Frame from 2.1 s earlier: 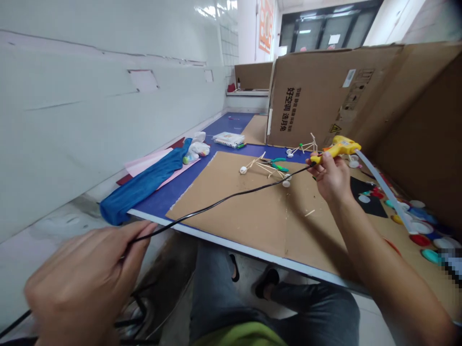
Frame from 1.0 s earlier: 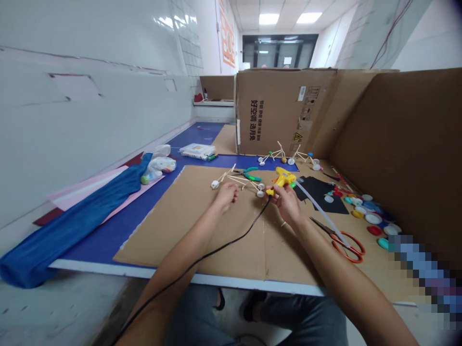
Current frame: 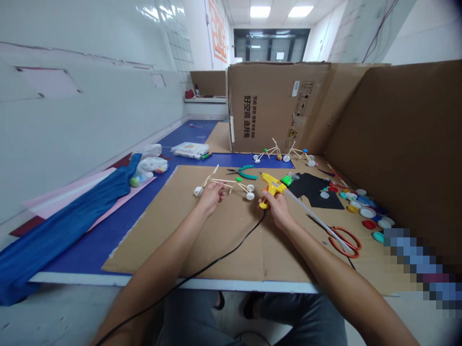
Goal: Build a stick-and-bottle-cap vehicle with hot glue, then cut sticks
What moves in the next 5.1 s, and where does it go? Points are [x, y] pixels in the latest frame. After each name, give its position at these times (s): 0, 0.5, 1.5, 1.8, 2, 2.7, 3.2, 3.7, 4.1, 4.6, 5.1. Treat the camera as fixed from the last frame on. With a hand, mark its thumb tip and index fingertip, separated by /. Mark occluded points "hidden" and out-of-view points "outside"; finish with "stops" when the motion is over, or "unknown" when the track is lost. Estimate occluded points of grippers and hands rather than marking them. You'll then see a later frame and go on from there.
yellow hot glue gun: [273, 186] [256, 200] [251, 207] stops
stick tricycle with green seat and white wheels: [224, 185] [205, 195] stops
left hand: [225, 183]/[225, 184] [205, 192]/[203, 194] [203, 195]/[202, 198] stops
right hand: [262, 190]/[263, 192] [244, 207]/[246, 208] [243, 213]/[245, 217] stops

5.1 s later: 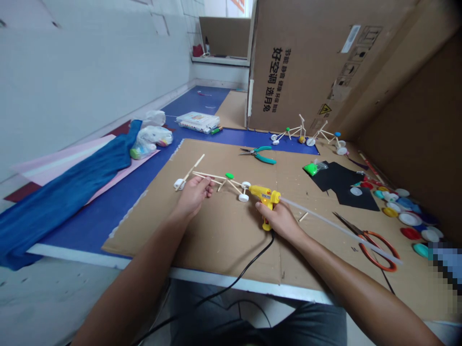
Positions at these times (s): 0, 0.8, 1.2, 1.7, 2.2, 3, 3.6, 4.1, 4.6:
left hand: [213, 178]/[211, 182] [212, 179]/[211, 181] [212, 178]/[211, 181] [212, 179]/[212, 181] [212, 178]/[212, 180] [213, 179]/[212, 182] [209, 190]/[204, 188] [216, 180]/[213, 184] [216, 177]/[213, 182]
right hand: [258, 204]/[259, 211] [257, 203]/[257, 209] [258, 205]/[256, 209] [257, 204]/[256, 208] [258, 204]/[258, 209] [257, 205]/[259, 212] [259, 198]/[258, 205] [259, 199]/[254, 202] [258, 200]/[254, 202]

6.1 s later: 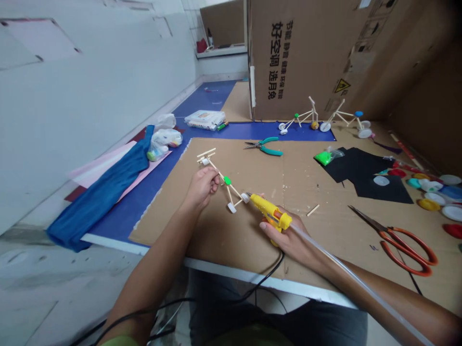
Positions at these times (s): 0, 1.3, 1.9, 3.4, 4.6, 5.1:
yellow hot glue gun: [271, 214] [257, 221] stops
right hand: [263, 223]/[262, 219] [253, 230]/[256, 229] stops

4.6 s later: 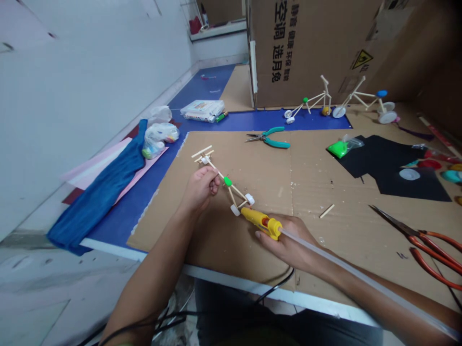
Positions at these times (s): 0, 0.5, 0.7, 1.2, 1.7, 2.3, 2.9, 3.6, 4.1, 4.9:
left hand: [219, 171]/[216, 178] [217, 178]/[213, 184] [233, 214]/[225, 201] [236, 215]/[234, 206] [235, 215]/[234, 205] stops

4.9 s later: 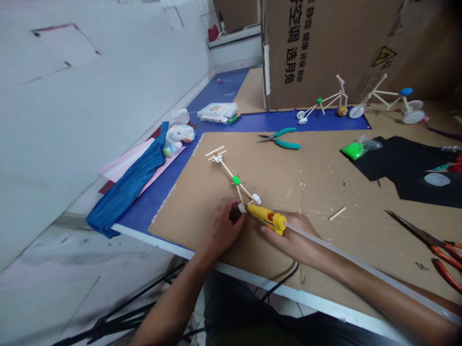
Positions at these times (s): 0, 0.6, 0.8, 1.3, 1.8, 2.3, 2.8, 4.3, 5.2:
right hand: [265, 226]/[267, 229] [265, 228]/[267, 230] [264, 228]/[267, 231] [264, 229]/[267, 231] [265, 228]/[269, 232] [264, 228]/[270, 232] stops

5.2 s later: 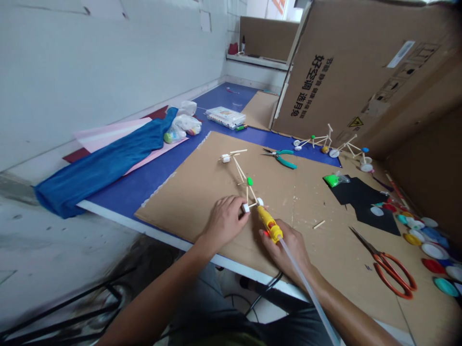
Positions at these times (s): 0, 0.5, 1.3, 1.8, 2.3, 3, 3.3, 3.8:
yellow hot glue gun: [271, 226] [271, 226] [271, 225] [272, 226] [274, 222] [282, 220] [281, 220] [266, 221]
left hand: [245, 212]/[246, 206] [245, 212]/[246, 206] [245, 211]/[246, 205] [245, 211]/[247, 205] [246, 212]/[247, 206] [244, 215]/[244, 200] [237, 215]/[234, 202] [257, 258]/[255, 253]
right hand: [263, 232]/[268, 235] [263, 232]/[268, 235] [263, 232]/[268, 236] [262, 233]/[267, 237] [263, 229]/[265, 235] [274, 222]/[270, 232] [273, 223]/[266, 227] [262, 236]/[250, 230]

